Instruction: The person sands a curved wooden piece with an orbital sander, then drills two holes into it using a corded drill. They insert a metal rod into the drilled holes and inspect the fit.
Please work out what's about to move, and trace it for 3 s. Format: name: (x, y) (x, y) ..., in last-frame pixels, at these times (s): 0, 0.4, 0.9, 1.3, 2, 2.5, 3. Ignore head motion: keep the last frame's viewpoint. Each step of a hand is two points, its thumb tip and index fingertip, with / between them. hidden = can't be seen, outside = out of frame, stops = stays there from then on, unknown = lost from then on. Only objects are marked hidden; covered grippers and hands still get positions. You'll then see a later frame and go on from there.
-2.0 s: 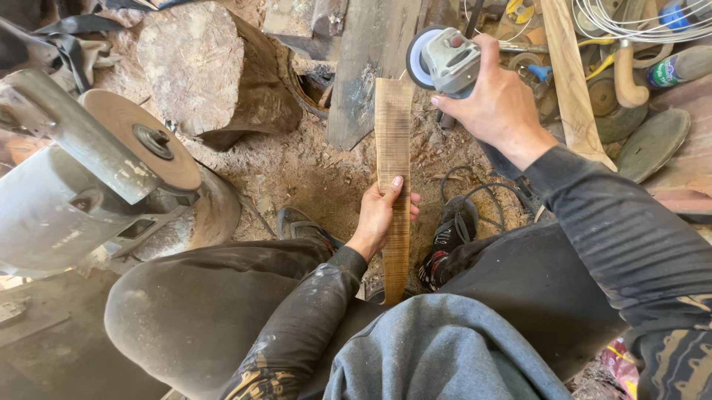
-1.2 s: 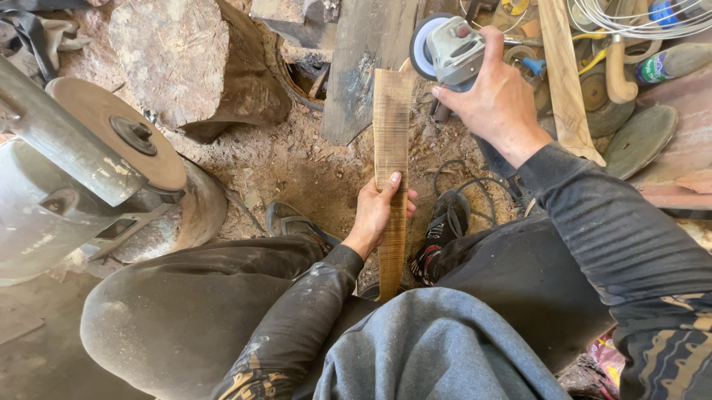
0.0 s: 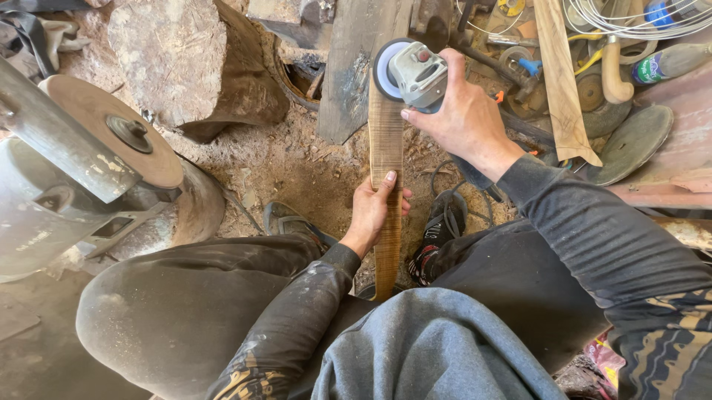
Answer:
angle grinder with sanding disc: (429, 89) (441, 82) (463, 62) (460, 69) (448, 79) (424, 91) (453, 75)
right hand: (408, 114)/(445, 52) (419, 107)/(457, 54) (437, 81)/(482, 29) (436, 92)/(476, 42) (428, 100)/(465, 48) (402, 114)/(436, 54) (429, 97)/(469, 46)

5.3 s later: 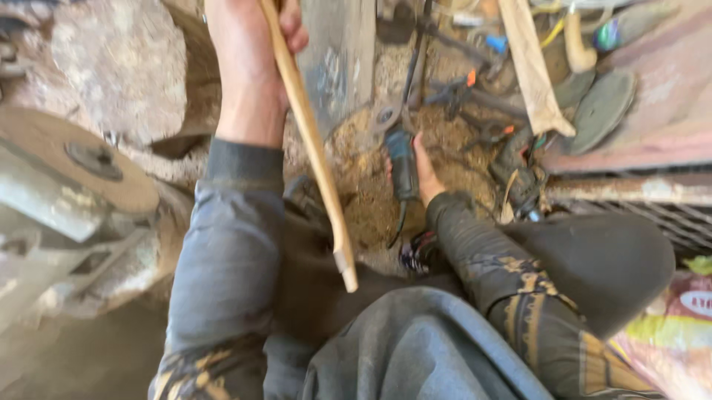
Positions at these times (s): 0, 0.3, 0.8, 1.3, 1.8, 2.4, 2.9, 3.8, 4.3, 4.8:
angle grinder with sanding disc: (400, 156) (388, 123) (393, 128) (393, 149) stops
curved wooden piece with saw marks: (298, 100) (268, 63) (274, 32) outside outside outside outside outside outside outside
curved pale wooden piece with carved end: (525, 50) (525, 50) (525, 50) (525, 50) (523, 14) outside outside outside outside outside
right hand: (421, 121)/(380, 148) (400, 103)/(361, 135) (377, 162)/(403, 141) (439, 120)/(448, 125) (509, 102)/(542, 92) (509, 80)/(489, 68) (408, 112)/(447, 76) (424, 121)/(435, 76) (415, 132)/(416, 92) (416, 136)/(415, 95)

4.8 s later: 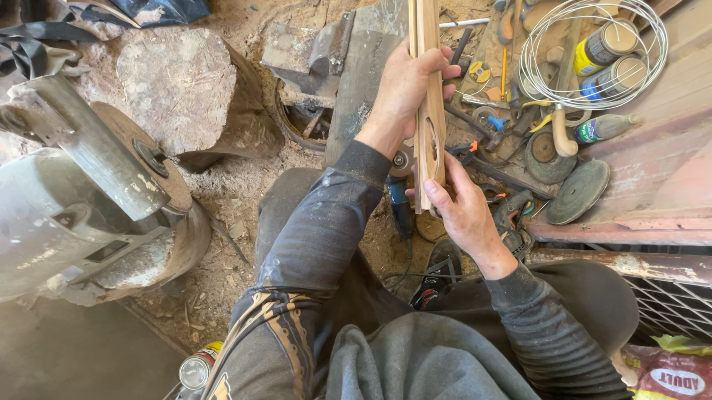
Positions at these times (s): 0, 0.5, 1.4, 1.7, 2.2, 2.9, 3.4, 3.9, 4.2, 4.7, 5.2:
curved wooden piece with saw marks: (414, 50) (432, 53) (380, 83) (389, 87) (389, 102) hidden hidden hidden hidden hidden hidden
curved pale wooden piece with carved end: (429, 67) (447, 69) (396, 76) (404, 81) (410, 86) (399, 70) (414, 42) (412, 25) (423, 42) (451, 45) (452, 39)
left hand: (442, 61)/(441, 44) (456, 69)/(458, 55) (401, 18)/outside (417, 20)/(421, 23) (409, 51)/(422, 29) (366, 28)/(397, 10) (391, 33)/(421, 1) (376, 51)/outside (411, 64)/(441, 6) (441, 89)/(461, 38) (448, 113)/(461, 73)
right hand: (429, 181)/(430, 148) (463, 149)/(426, 167) (426, 194)/(406, 193) (435, 182)/(407, 205) (439, 170)/(410, 187) (437, 190)/(411, 193) (429, 194)/(414, 191) (400, 213)/(400, 204) (417, 175)/(413, 177) (439, 152)/(421, 147) (440, 149)/(420, 156)

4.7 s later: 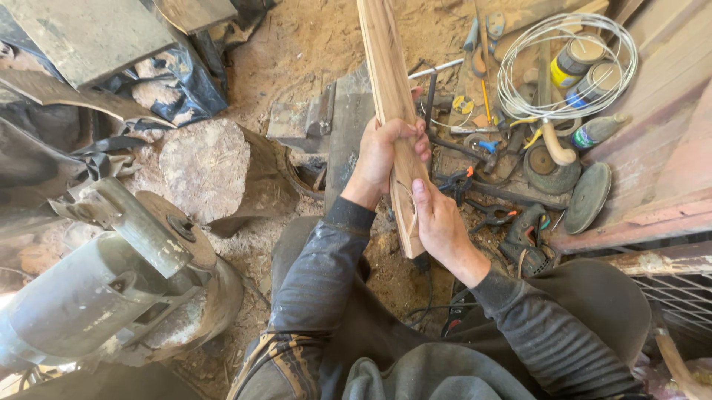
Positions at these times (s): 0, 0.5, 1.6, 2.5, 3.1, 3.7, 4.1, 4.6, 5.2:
curved pale wooden piece with carved end: (394, 100) (398, 95) (363, 114) (344, 106) (329, 128) (354, 148) (352, 148) (363, 150) (351, 136)
left hand: (408, 132)/(419, 88) (420, 149)/(427, 115) (375, 111)/(388, 99) (360, 104)/(372, 86) (304, 91)/(313, 73) (319, 108)/(325, 104) (329, 106)/(336, 102) (349, 106)/(358, 97) (354, 122)/(364, 102)
right hand: (420, 183)/(411, 182) (424, 181)/(414, 190) (405, 208)/(401, 214) (402, 236)/(403, 216) (479, 182)/(422, 204) (494, 181)/(428, 203) (486, 188)/(430, 202) (437, 218)/(415, 228) (412, 228)/(419, 250)

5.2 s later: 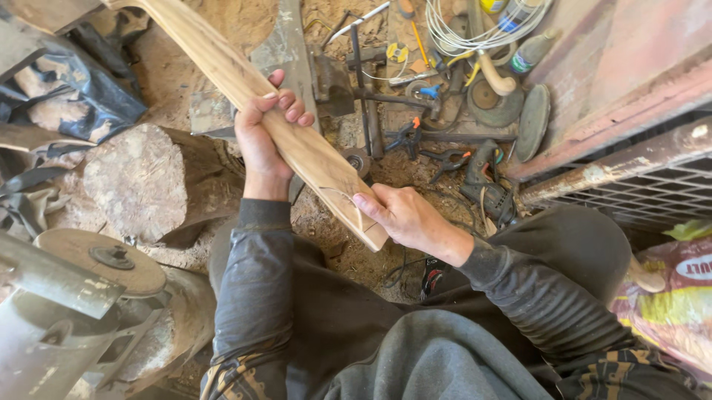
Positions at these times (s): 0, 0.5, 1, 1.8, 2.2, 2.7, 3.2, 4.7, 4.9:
curved pale wooden piece with carved end: (273, 117) (259, 110) (249, 104) (257, 120) (264, 120) stops
dark corded drill: (486, 183) (486, 183) (486, 183) (490, 184) (483, 216) (440, 322) (389, 310) (369, 261) (367, 260)
left hand: (271, 100)/(278, 75) (253, 68)/(260, 75) (235, 72)/(239, 79) (216, 95)/(178, 88) (349, 117)/(326, 82) (460, 270)/(464, 222) (350, 270)/(363, 240) (335, 230)/(339, 221) (332, 229)/(338, 219)
right hand: (360, 199)/(376, 218) (609, 210)/(616, 198) (485, 320)/(491, 328) (521, 198)/(505, 203) (520, 224)/(543, 228) (406, 274)/(431, 240) (500, 233)/(492, 227) (456, 107)/(455, 112) (436, 185)/(446, 152)

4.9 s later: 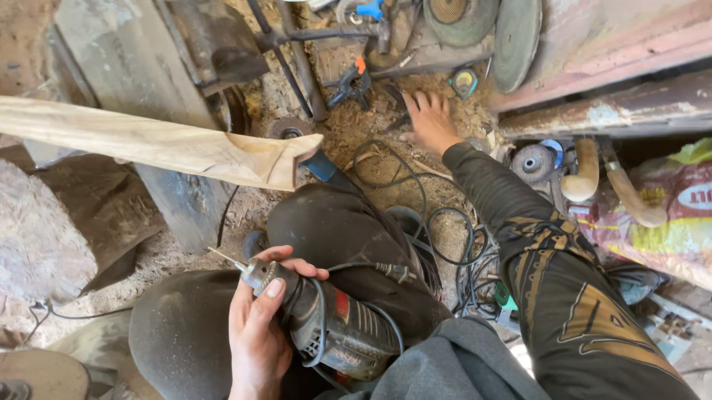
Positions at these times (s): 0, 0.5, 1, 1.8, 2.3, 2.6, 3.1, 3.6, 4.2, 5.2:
dark corded drill: (332, 324) (335, 325) (349, 331) (369, 332) (413, 352) (411, 352) (410, 361) (403, 357) (353, 341) (351, 329)
black spring clamp with orange tips: (405, 109) (394, 166) (391, 158) stops
small metal chuck key: hidden hidden hidden (465, 191) (422, 244) (415, 258) (440, 270) (391, 279) (313, 251) (292, 276)
left hand: (278, 280)/(286, 248) (278, 277)/(288, 248) (299, 302)/(296, 259) (343, 286)/(321, 251) (397, 301)/(390, 242) (403, 298)/(389, 249) (413, 302)/(394, 258) (386, 291)/(379, 246) (305, 294)/(293, 245) (266, 252)/(280, 240)
right hand: (399, 131)/(404, 86) (398, 186)/(397, 149) (414, 134)/(414, 112) (470, 200)/(460, 198) (426, 249)/(436, 251) (417, 260)/(436, 265) (402, 261)/(436, 288) (369, 283)/(400, 252) (346, 291)/(355, 281) (304, 293)/(283, 269)

